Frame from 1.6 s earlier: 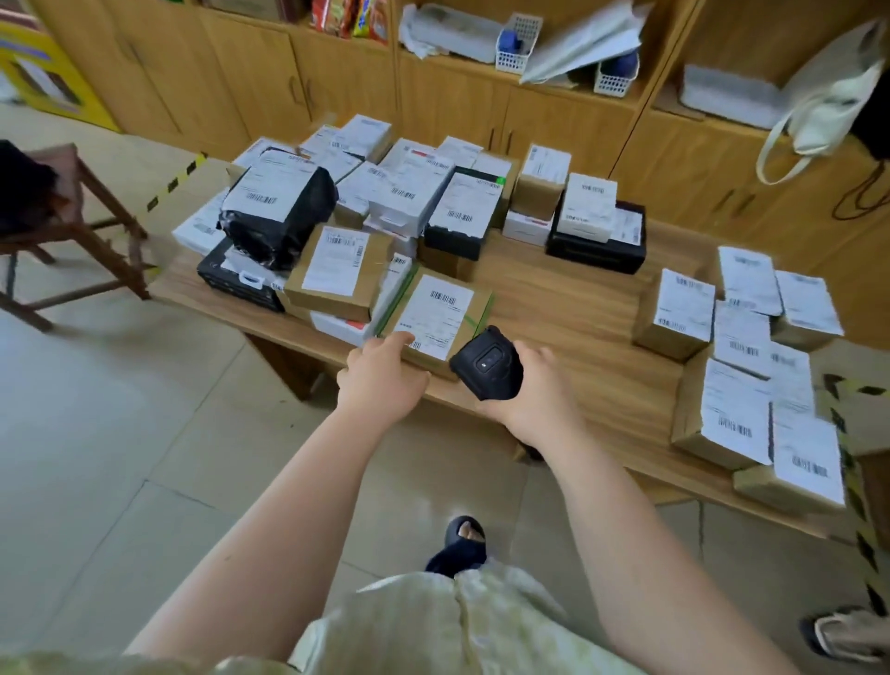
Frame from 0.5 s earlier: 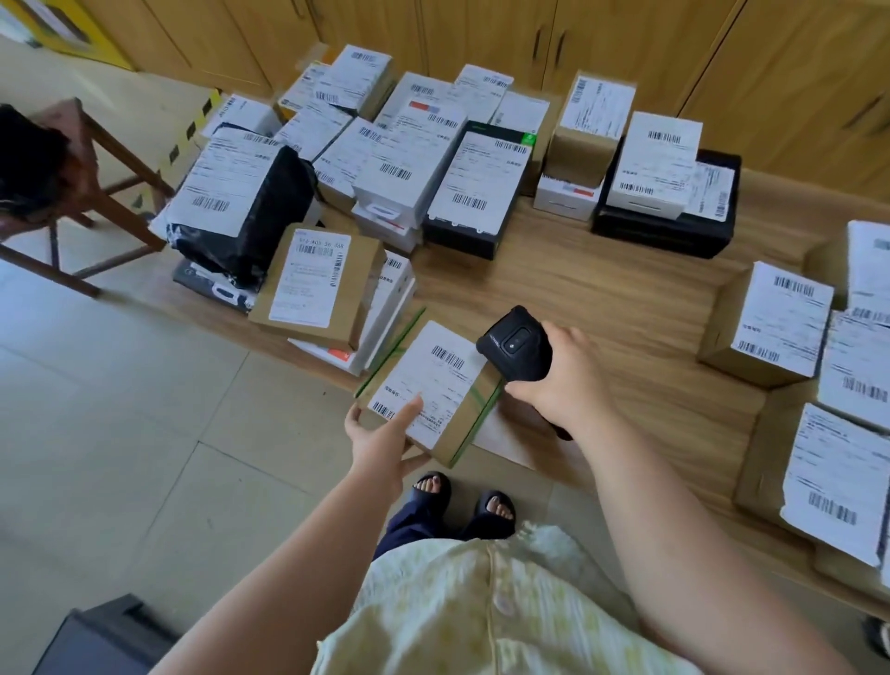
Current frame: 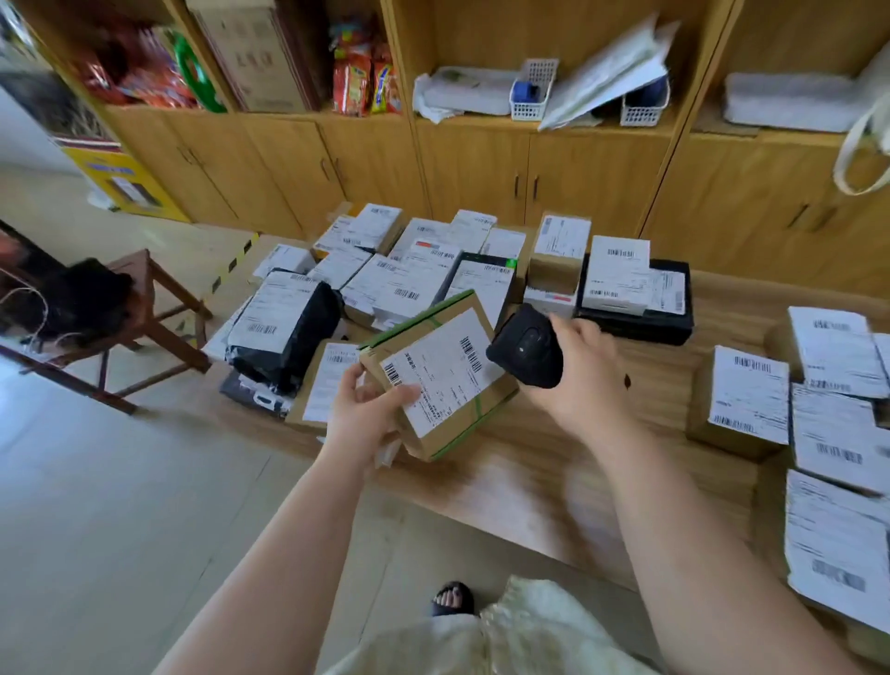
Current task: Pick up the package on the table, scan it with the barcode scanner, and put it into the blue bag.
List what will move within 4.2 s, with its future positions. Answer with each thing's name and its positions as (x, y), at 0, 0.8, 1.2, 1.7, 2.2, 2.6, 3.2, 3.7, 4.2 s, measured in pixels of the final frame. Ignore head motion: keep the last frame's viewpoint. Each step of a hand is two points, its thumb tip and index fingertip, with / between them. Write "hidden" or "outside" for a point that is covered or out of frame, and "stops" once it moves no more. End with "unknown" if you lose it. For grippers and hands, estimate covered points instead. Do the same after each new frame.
black handheld barcode scanner: (528, 349) (522, 373) (538, 350) (709, 408) outside outside hidden hidden hidden
brown box with green trim: (438, 373) (416, 352) (432, 335) (586, 339) (744, 594) outside hidden hidden hidden
left hand: (418, 392)/(377, 364) (400, 345)/(348, 313) (409, 331)/(380, 317) (559, 351)/(553, 356) (694, 584)/(690, 573) outside unknown
right hand: (522, 385)/(547, 314) (536, 403)/(541, 329) (533, 388)/(566, 322) (659, 427)/(722, 399) outside outside unknown

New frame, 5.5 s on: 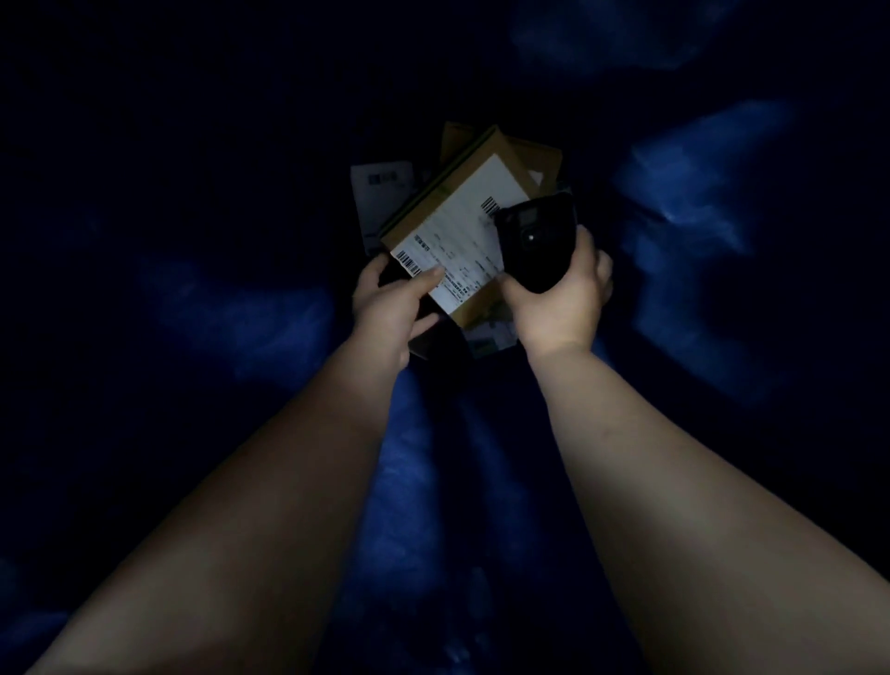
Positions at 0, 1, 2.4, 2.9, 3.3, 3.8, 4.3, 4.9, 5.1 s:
black handheld barcode scanner: (537, 242) hidden hidden hidden hidden outside outside outside outside

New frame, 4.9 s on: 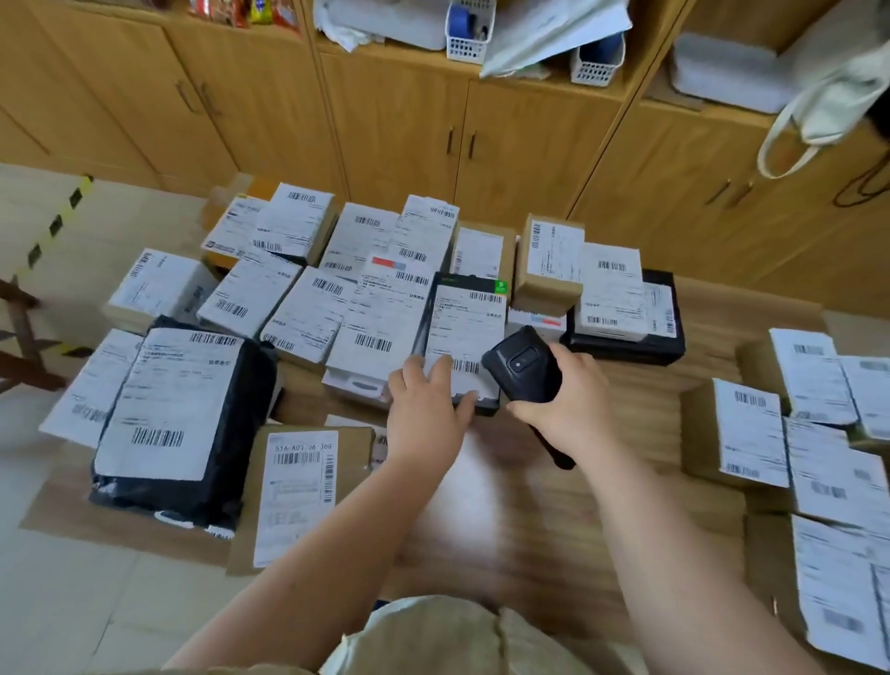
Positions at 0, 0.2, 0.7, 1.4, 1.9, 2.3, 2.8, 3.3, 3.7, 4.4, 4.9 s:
black handheld barcode scanner: (523, 367) (528, 368) (573, 361) (570, 391) (627, 422) outside outside hidden hidden hidden outside
black box with green corner: (466, 338) (470, 337) (491, 346) (462, 284) (509, 354) (646, 520) outside hidden hidden hidden outside
left hand: (469, 387)/(445, 356) (485, 390)/(444, 344) (483, 389)/(473, 382) (488, 377)/(439, 340) (503, 402)/(491, 397) (602, 547)/(597, 541) outside unknown
right hand: (507, 405)/(535, 357) (511, 406)/(539, 358) (559, 398)/(587, 338) (568, 435)/(592, 342) (604, 460)/(637, 404) outside outside unknown

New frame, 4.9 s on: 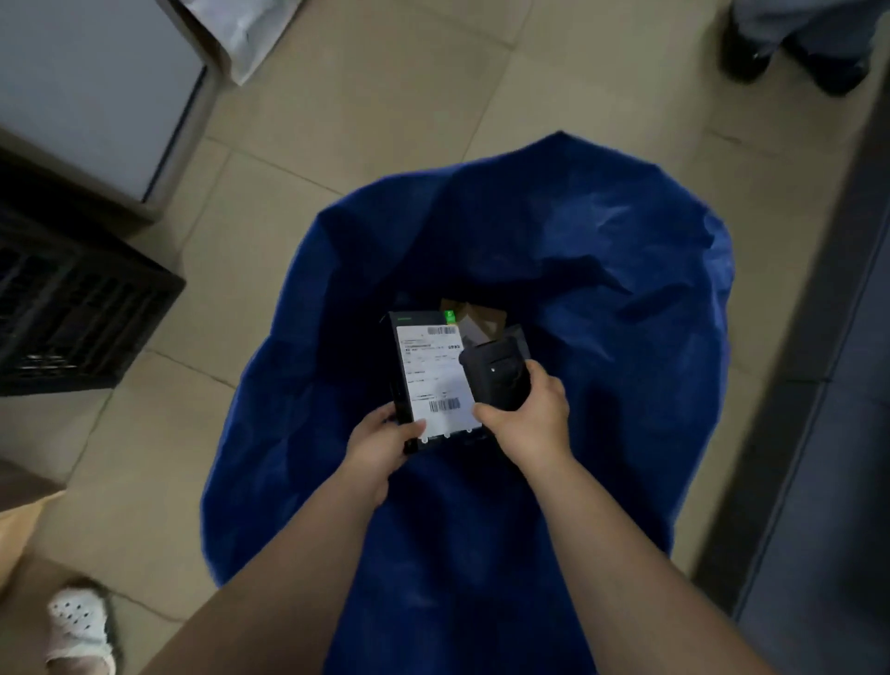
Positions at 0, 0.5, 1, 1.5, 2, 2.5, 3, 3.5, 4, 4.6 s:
black handheld barcode scanner: (496, 374) (492, 356) (488, 346) (559, 193) hidden hidden hidden hidden hidden hidden
black box with green corner: (434, 377) (458, 351) (459, 366) (459, 366) (459, 366) (459, 366) hidden hidden hidden hidden
left hand: (423, 426)/(409, 406) (444, 391)/(428, 373) (434, 357)/(433, 324) unknown
right hand: (475, 405)/(518, 360) (466, 371)/(509, 352) (465, 376)/(516, 330) (441, 536)/outside unknown

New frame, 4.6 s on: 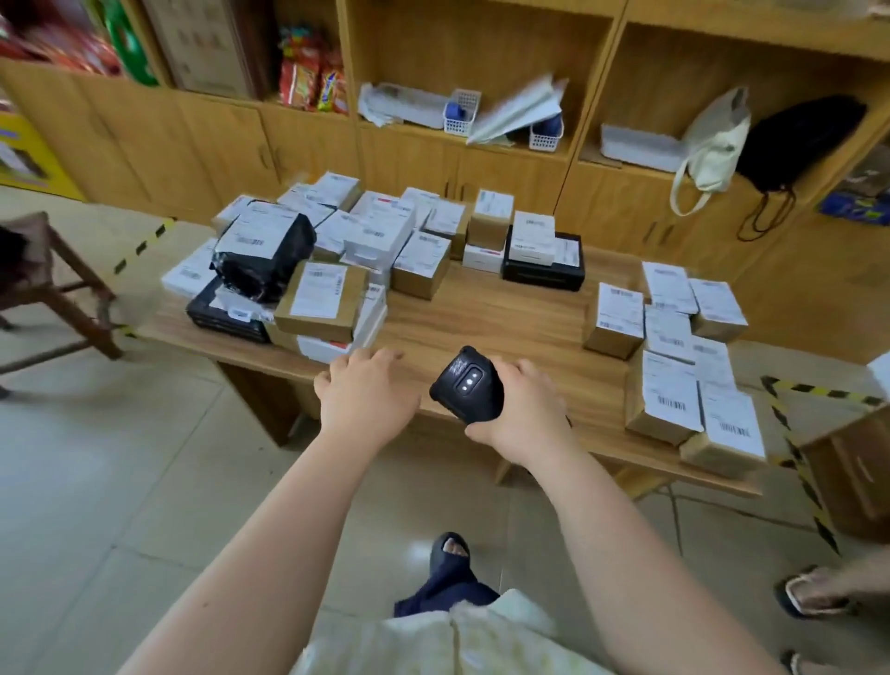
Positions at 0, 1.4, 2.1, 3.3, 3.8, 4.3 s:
black handheld barcode scanner: (469, 387) (374, 273) (388, 257) (533, 379) outside hidden
plain brown cardboard box: (321, 298) (336, 294) (329, 255) (509, 340) (711, 607) outside
left hand: (415, 386)/(397, 344) (311, 315)/(309, 323) (327, 290)/(302, 282) (473, 349)/(472, 348) (647, 572)/(646, 566) outside
right hand: (464, 426)/(483, 362) (374, 294)/(385, 257) (396, 274)/(397, 232) (499, 383)/(546, 381) outside unknown

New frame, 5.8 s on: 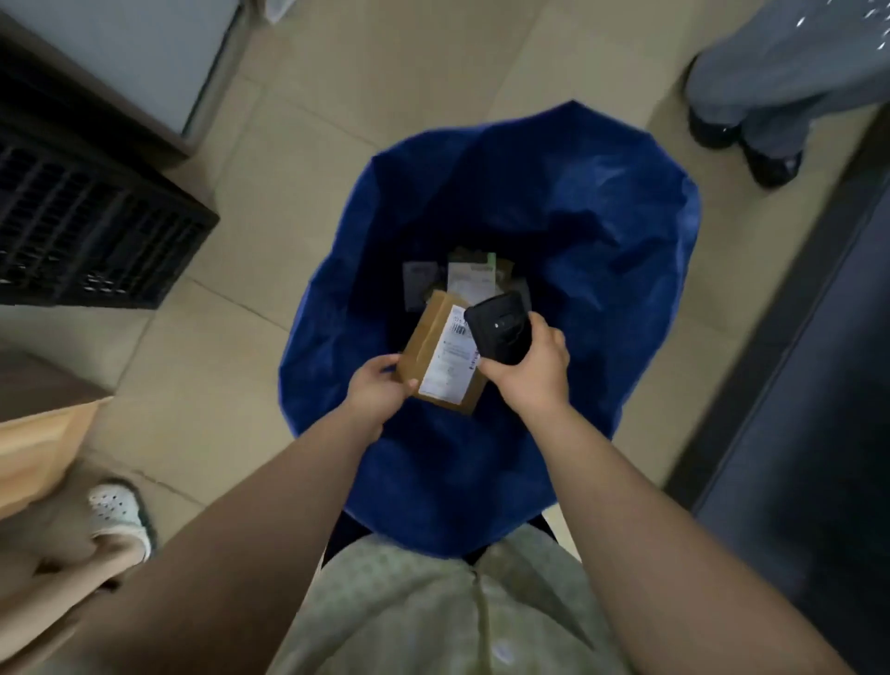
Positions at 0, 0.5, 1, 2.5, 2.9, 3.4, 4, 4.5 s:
black handheld barcode scanner: (499, 328) (505, 351) (523, 361) hidden hidden hidden hidden hidden
plain brown cardboard box: (445, 353) (461, 381) (452, 376) (242, 665) hidden hidden hidden hidden
left hand: (414, 384)/(401, 361) (436, 377)/(435, 361) (447, 361)/(440, 349) unknown
right hand: (479, 356)/(524, 313) (486, 363)/(523, 348) (497, 366)/(535, 366) unknown

